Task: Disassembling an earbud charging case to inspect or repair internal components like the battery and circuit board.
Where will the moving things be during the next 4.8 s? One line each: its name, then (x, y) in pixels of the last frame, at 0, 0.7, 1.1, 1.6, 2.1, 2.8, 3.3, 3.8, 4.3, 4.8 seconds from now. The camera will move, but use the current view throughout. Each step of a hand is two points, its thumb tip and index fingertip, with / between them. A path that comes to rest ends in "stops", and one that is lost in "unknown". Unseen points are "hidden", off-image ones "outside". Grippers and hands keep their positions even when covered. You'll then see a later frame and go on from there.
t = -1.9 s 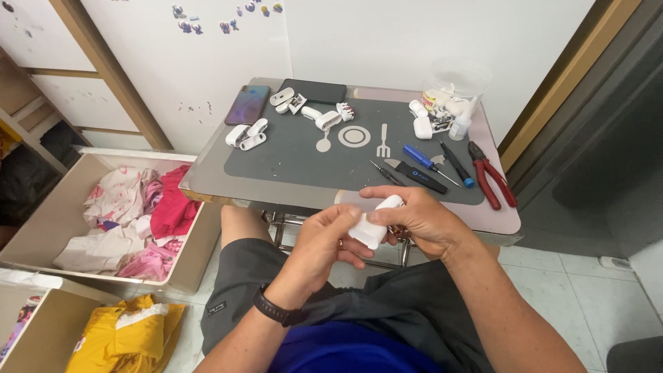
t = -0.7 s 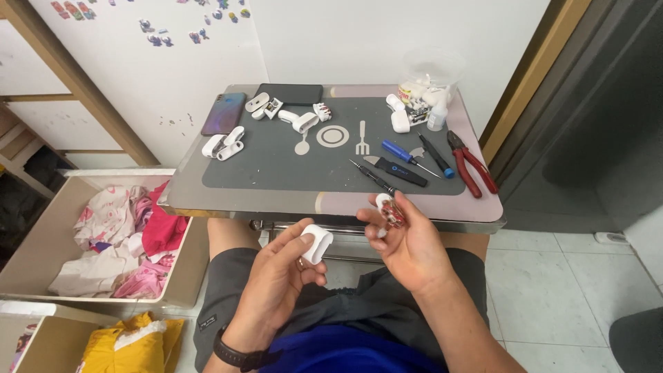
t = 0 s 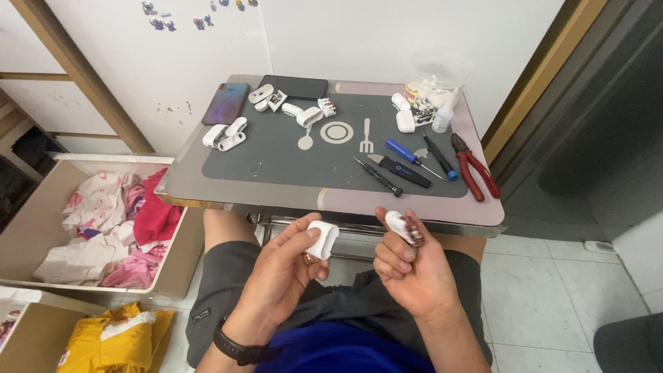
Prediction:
white earbud case outer shell: (322, 239) (339, 242) (336, 240) (332, 238) (335, 238) (338, 247) (344, 251) (348, 252) (342, 254) (349, 256)
earbud case inner assembly with hinged lid: (404, 228) (391, 238) (378, 242) (381, 235) (383, 233) (374, 278) (371, 281) (366, 285) (358, 287) (358, 292)
left hand: (316, 231)/(323, 217) (330, 232)/(344, 221) (329, 230)/(342, 219) (325, 229)/(338, 219) (325, 237)/(333, 216) (330, 235)/(342, 224) (338, 242)/(348, 224) (345, 248)/(351, 223) (345, 252)/(351, 231) (357, 265)/(359, 229)
right hand: (406, 211)/(378, 211) (412, 224)/(380, 241) (398, 229)/(370, 233) (387, 237)/(377, 229) (385, 242)/(384, 221) (387, 292)/(384, 285) (375, 299)/(373, 290) (362, 292)/(361, 286) (353, 313)/(359, 297) (358, 315)/(357, 306)

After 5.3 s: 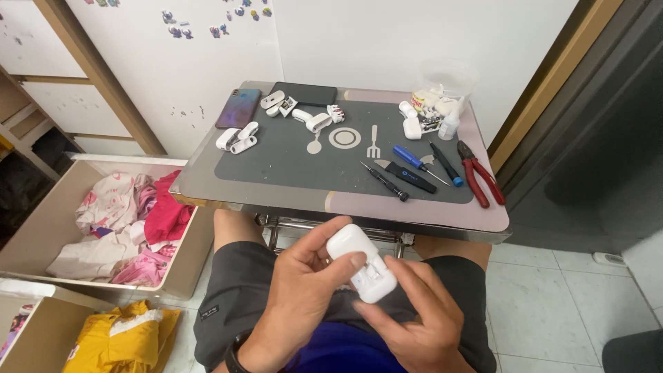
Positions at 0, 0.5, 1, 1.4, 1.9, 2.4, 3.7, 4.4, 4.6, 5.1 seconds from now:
white earbud case outer shell: (351, 249) (350, 244) (346, 238) (345, 233) (339, 238) (347, 240) (367, 191) (383, 185) (391, 194) (394, 198)
earbud case inner assembly with hinged lid: (374, 281) (372, 275) (370, 265) (373, 252) (379, 245) (380, 245) (414, 193) (434, 191) (442, 194) (431, 189)
left hand: (359, 256)/(350, 219) (358, 251)/(352, 218) (350, 240)/(348, 215) (355, 231)/(352, 216) (359, 227)/(351, 238) (362, 224)/(354, 239) (379, 207)/(393, 185) (404, 221)/(431, 177) (415, 221)/(443, 176) (421, 216)/(430, 192)
right hand: (355, 294)/(386, 260) (358, 292)/(382, 258) (361, 294)/(385, 249) (381, 264)/(383, 233) (393, 245)/(381, 233) (385, 247)/(378, 236) (442, 198)/(404, 164) (406, 213)/(409, 166) (422, 218)/(437, 136) (373, 235)/(426, 129)

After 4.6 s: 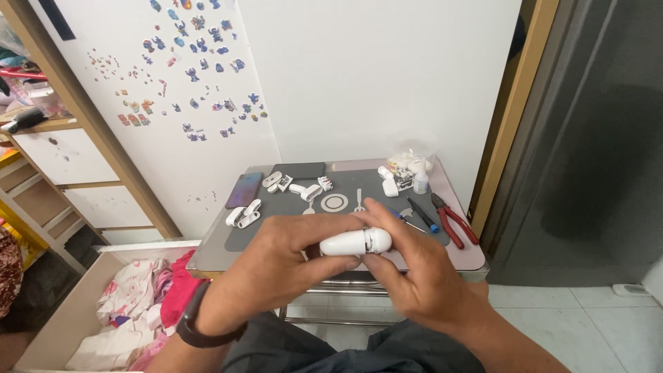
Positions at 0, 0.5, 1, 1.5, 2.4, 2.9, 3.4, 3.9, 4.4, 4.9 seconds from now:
white earbud case outer shell: (343, 245) (350, 248) (354, 268) (370, 281) (371, 292) (365, 290) (406, 312) (353, 311) (352, 310) (344, 299)
earbud case inner assembly with hinged lid: (378, 240) (375, 238) (366, 245) (375, 261) (394, 277) (375, 272) (407, 283) (356, 286) (355, 287) (345, 276)
left hand: (360, 262)/(371, 228) (364, 258)/(376, 240) (342, 255)/(369, 270) (358, 267)/(376, 289) (352, 296)/(371, 284) (370, 291)/(368, 273) (426, 367)/(368, 284) (363, 352)/(358, 262) (355, 340)/(357, 271) (337, 311)/(344, 258)
right hand: (371, 260)/(371, 201) (342, 279)/(366, 196) (343, 284)/(359, 232) (354, 290)/(363, 251) (363, 290)/(372, 241) (356, 278)/(367, 242) (402, 368)/(394, 260) (339, 307)/(361, 297) (338, 313)/(365, 297) (337, 308)/(348, 270)

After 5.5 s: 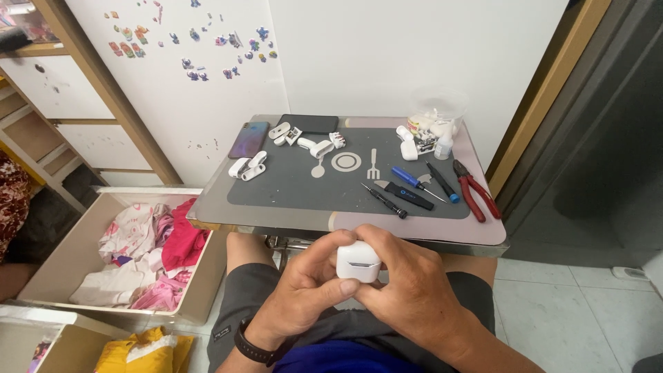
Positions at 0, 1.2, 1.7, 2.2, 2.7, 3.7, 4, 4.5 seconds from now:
white earbud case outer shell: (357, 269) (381, 240) (374, 253) (368, 264) (373, 263) (350, 284) (361, 285) (359, 293)
earbud case inner assembly with hinged lid: (358, 252) (368, 224) (374, 232) (368, 237) (378, 243) (352, 261) (366, 267) (362, 270)
left hand: (351, 285)/(358, 239) (364, 266)/(370, 230) (365, 237)/(371, 223) (356, 223)/(366, 239) (358, 235)/(362, 233) (344, 243)/(353, 256) (363, 270)/(363, 259) (355, 252)/(363, 260)
right hand: (355, 269)/(357, 238) (374, 249)/(381, 220) (372, 260)/(360, 258) (365, 279)/(358, 261) (361, 284)/(360, 273) (348, 303)/(360, 289) (362, 292)/(359, 307) (356, 303)/(363, 304)

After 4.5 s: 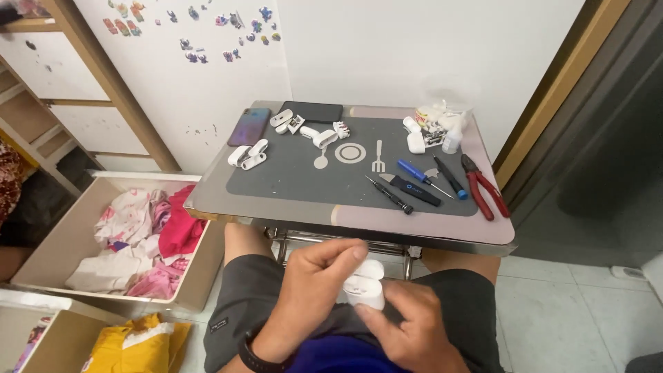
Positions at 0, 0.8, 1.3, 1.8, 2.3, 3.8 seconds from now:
white earbud case outer shell: (364, 294) (373, 187) (349, 120) (355, 138) (356, 149) (386, 146)
earbud case inner assembly with hinged lid: (368, 270) (378, 173) (350, 107) (354, 129) (357, 140) (384, 138)
left hand: (361, 251)/(369, 259) (367, 163)/(372, 157) (347, 94)/(354, 104) (346, 113)/(355, 127) (347, 147)/(353, 150) (335, 103)/(357, 113)
right hand: (360, 305)/(368, 305) (366, 194)/(366, 199) (349, 137)/(354, 139) (354, 153)/(359, 156) (355, 141)/(365, 150) (410, 172)/(409, 174)

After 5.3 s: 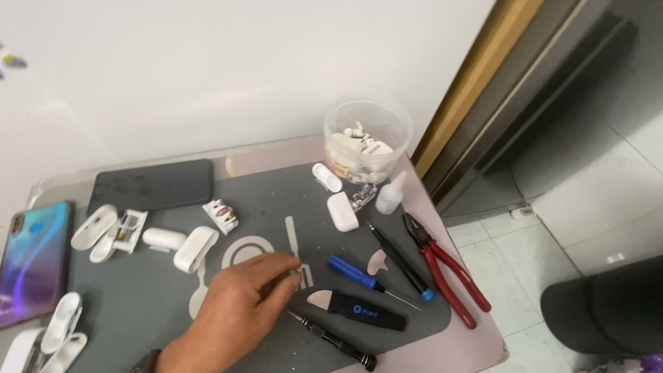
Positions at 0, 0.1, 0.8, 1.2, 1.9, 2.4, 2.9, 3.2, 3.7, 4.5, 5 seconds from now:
wide white earbud case shell: (342, 211) (342, 211) (291, 233) (243, 318) (222, 335) stops
loose white earbud case lid: (326, 177) (326, 177) (326, 177) (326, 177) (300, 205) (243, 300) stops
case insert with black circuit board: (363, 197) (363, 197) (363, 197) (363, 197) (363, 197) (363, 197) (279, 219) (135, 364) (139, 367) outside outside
black precision screwdriver with silver rings: (334, 341) (334, 341) (334, 341) (334, 341) (334, 341) (334, 341) (334, 341) (334, 341) (334, 341) (400, 324) (314, 342)
left hand: (301, 275)/(305, 257) (332, 253)/(335, 229) (279, 256)/(291, 230) (267, 319)/(260, 296) (294, 220)/(297, 218) (338, 229)/(341, 198) (261, 249)/(269, 222) (160, 371)/(151, 332) outside/(122, 360) outside/(219, 370) outside/(216, 360)

